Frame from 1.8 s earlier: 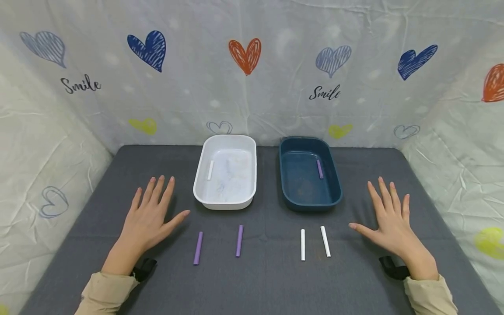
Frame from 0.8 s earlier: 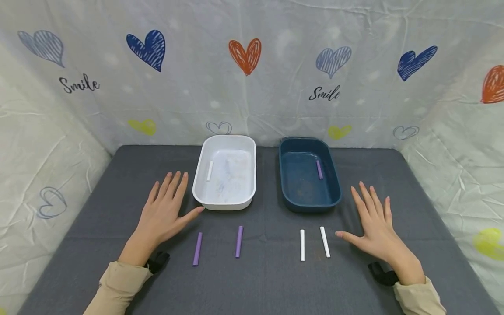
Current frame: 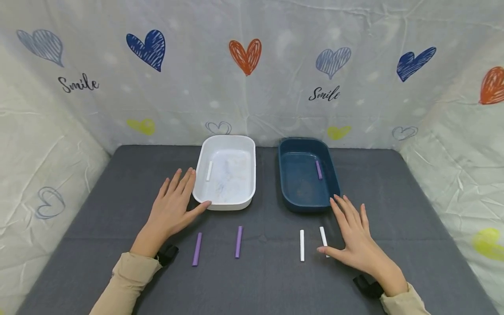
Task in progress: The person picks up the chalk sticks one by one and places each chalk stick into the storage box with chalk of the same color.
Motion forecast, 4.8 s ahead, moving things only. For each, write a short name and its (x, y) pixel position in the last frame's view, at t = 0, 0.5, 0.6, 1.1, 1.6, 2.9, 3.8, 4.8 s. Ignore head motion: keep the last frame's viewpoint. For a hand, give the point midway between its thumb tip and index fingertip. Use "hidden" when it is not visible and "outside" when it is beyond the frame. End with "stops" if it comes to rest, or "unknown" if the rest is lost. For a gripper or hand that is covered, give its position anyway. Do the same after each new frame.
white chalk stick: (302, 246) (302, 246) (302, 246) (302, 246) (302, 245) (280, 229) (267, 205) (244, 180)
right hand: (307, 222) (298, 230) (295, 232) (285, 241) (284, 242) (263, 227) (251, 204) (229, 180)

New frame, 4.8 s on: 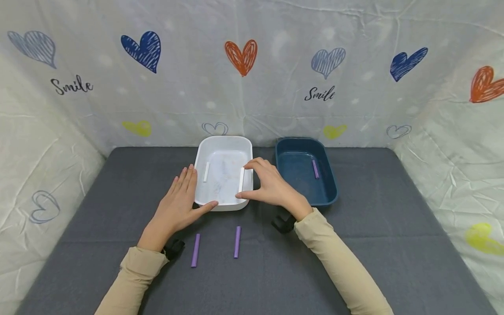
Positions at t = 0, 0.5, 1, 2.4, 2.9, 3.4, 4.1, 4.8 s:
white chalk stick: (241, 180) (227, 168) (222, 159) hidden hidden hidden (225, 172) (225, 172)
right hand: (227, 181) (213, 169) (209, 160) (212, 171) (212, 173) (211, 173) (209, 159) (228, 149)

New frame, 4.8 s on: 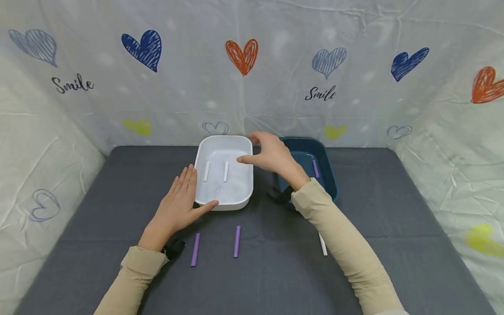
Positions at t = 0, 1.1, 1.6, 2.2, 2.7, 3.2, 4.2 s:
right hand: (229, 149) (296, 168) (318, 190) (312, 215) (303, 234) (300, 237) (295, 233)

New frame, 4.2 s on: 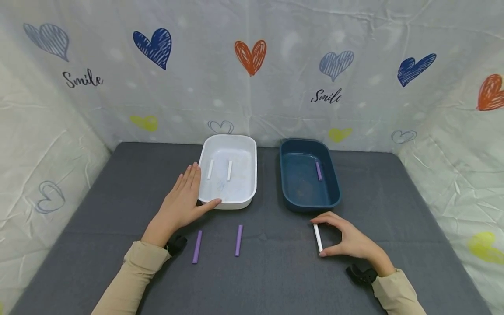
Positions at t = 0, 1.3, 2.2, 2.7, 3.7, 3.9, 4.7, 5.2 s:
white chalk stick: (318, 239) (288, 235) (268, 226) (261, 209) (252, 180) (250, 177) hidden hidden
right hand: (298, 233) (270, 230) (251, 223) (245, 207) (236, 180) (233, 176) (229, 170) (229, 169)

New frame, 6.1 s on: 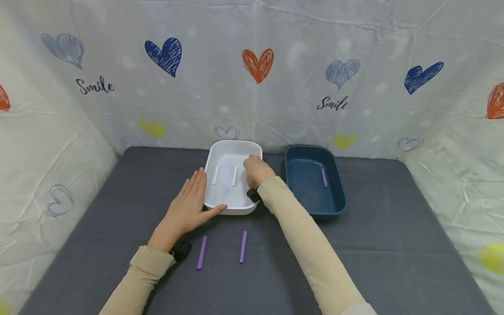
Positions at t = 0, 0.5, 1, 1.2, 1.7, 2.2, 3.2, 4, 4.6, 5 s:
right hand: (237, 177) (235, 177) (230, 171) (230, 170) (231, 171) (236, 181) (264, 196) (308, 197) (328, 189) (325, 190)

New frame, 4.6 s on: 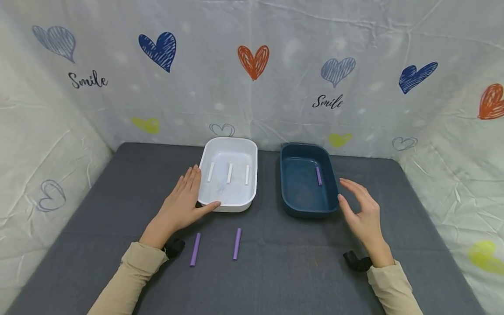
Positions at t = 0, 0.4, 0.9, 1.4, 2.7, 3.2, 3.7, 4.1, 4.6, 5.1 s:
purple chalk stick: (237, 244) (237, 244) (237, 244) (237, 244) (237, 246) (240, 243) (249, 238) (255, 233) (266, 227) (274, 213)
right hand: (322, 187) (319, 188) (315, 191) (315, 192) (312, 195) unknown

